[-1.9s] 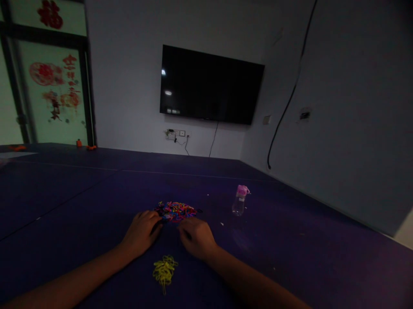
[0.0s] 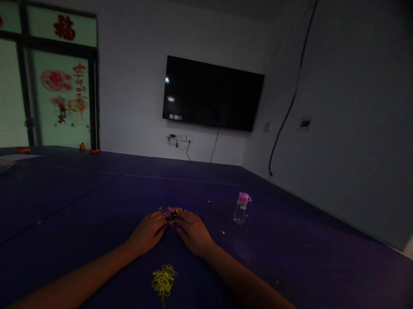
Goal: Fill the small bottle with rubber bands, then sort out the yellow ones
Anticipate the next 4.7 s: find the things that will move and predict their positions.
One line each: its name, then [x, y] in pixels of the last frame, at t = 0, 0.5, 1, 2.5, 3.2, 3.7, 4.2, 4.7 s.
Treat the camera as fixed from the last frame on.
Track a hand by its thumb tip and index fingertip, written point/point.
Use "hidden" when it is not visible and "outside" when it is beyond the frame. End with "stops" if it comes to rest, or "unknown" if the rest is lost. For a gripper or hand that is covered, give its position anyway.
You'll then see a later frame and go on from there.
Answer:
left hand: [164, 227]/[170, 228] [166, 228]/[169, 231] [161, 222]/[162, 226] [163, 224]/[167, 225] [163, 224]/[170, 223] [163, 227]/[169, 229] [161, 226]/[170, 227] [156, 219]/[165, 218]
right hand: [178, 229]/[174, 223] [180, 227]/[178, 229] [176, 234]/[170, 231] [176, 235]/[170, 230] [175, 236]/[169, 228] [175, 236]/[170, 231] stops

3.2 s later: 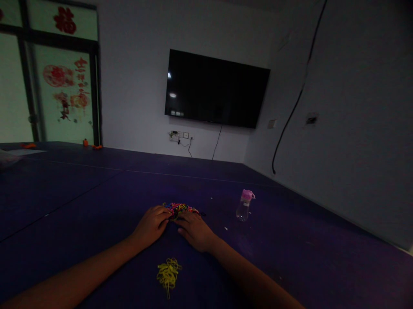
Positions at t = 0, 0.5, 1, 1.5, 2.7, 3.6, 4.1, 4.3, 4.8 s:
left hand: [166, 219]/[173, 219] [166, 223]/[172, 225] [164, 221]/[173, 222] [160, 214]/[168, 213] [168, 225]/[170, 227] [173, 233]/[179, 231] [171, 232]/[177, 233] stops
right hand: [178, 232]/[173, 224] [179, 232]/[173, 226] [180, 229]/[173, 226] [179, 230]/[174, 228] [176, 234]/[172, 233] [180, 227]/[180, 230] [179, 230]/[173, 227] stops

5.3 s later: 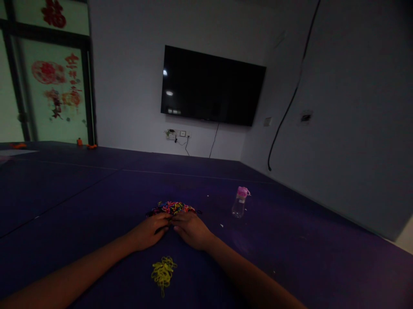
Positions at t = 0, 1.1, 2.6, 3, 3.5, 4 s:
small bunch of yellow rubber bands: hidden hidden [168, 243] [169, 251] [168, 256] [167, 257]
left hand: [166, 229]/[176, 228] [168, 227]/[172, 226] [164, 216]/[167, 217] [162, 219]/[167, 220] [165, 223]/[170, 222] [167, 227]/[175, 221]
right hand: [175, 229]/[169, 228] [174, 230]/[167, 228] [177, 237]/[166, 237] [176, 246]/[159, 252] [179, 242]/[171, 254] [184, 227]/[173, 226]

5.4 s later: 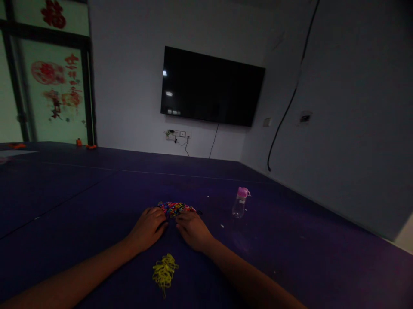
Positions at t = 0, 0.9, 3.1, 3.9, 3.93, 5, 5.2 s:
left hand: [166, 224]/[168, 223] [164, 223]/[168, 222] [168, 228]/[174, 231] [166, 232]/[172, 235] [167, 231]/[171, 234] [169, 230]/[171, 230] [166, 224]/[168, 223]
right hand: [177, 226]/[174, 228] [176, 228]/[171, 222] [180, 223]/[175, 224] [175, 234]/[171, 235] [175, 234]/[172, 235] [185, 219]/[180, 218] [187, 218]/[183, 220]

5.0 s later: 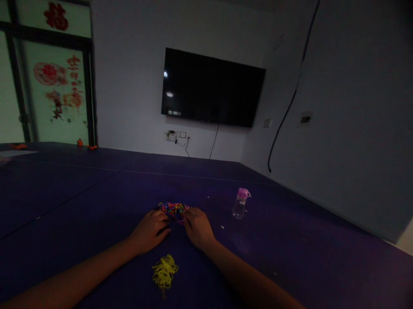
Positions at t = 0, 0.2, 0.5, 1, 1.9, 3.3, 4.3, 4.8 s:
left hand: [170, 231]/[171, 231] [166, 225]/[168, 224] [166, 226]/[170, 226] [169, 226]/[175, 221] [169, 227]/[174, 219] [171, 227]/[173, 224] [172, 230]/[177, 221] [172, 229]/[176, 221]
right hand: [185, 220]/[180, 219] [187, 219]/[183, 221] [193, 215]/[190, 220] [180, 223]/[177, 212] [182, 222]/[176, 220] [188, 216]/[184, 220] [188, 225]/[178, 221] [191, 220]/[180, 214]

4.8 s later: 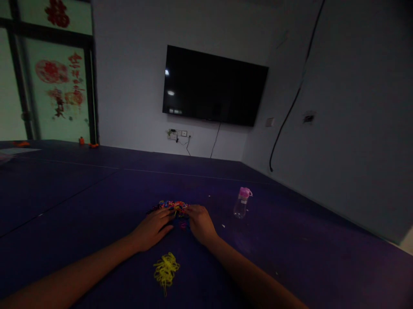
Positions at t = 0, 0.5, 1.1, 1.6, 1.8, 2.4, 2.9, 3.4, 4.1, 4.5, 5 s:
left hand: [172, 227]/[177, 219] [172, 228]/[176, 221] [171, 228]/[176, 221] [171, 228]/[177, 220] [171, 228]/[178, 220] [170, 227]/[179, 218] [161, 215]/[161, 215] [167, 224]/[172, 222] [168, 225]/[175, 224] [168, 225]/[175, 224] [169, 222]/[173, 216]
right hand: [191, 218]/[181, 212] [187, 224]/[176, 222] [187, 224]/[176, 221] [186, 222]/[175, 216] [185, 223]/[174, 216] [185, 225]/[173, 218] [188, 223]/[177, 218] [187, 224]/[176, 221] [187, 224]/[176, 221] [186, 223]/[176, 221] [179, 227]/[171, 219]

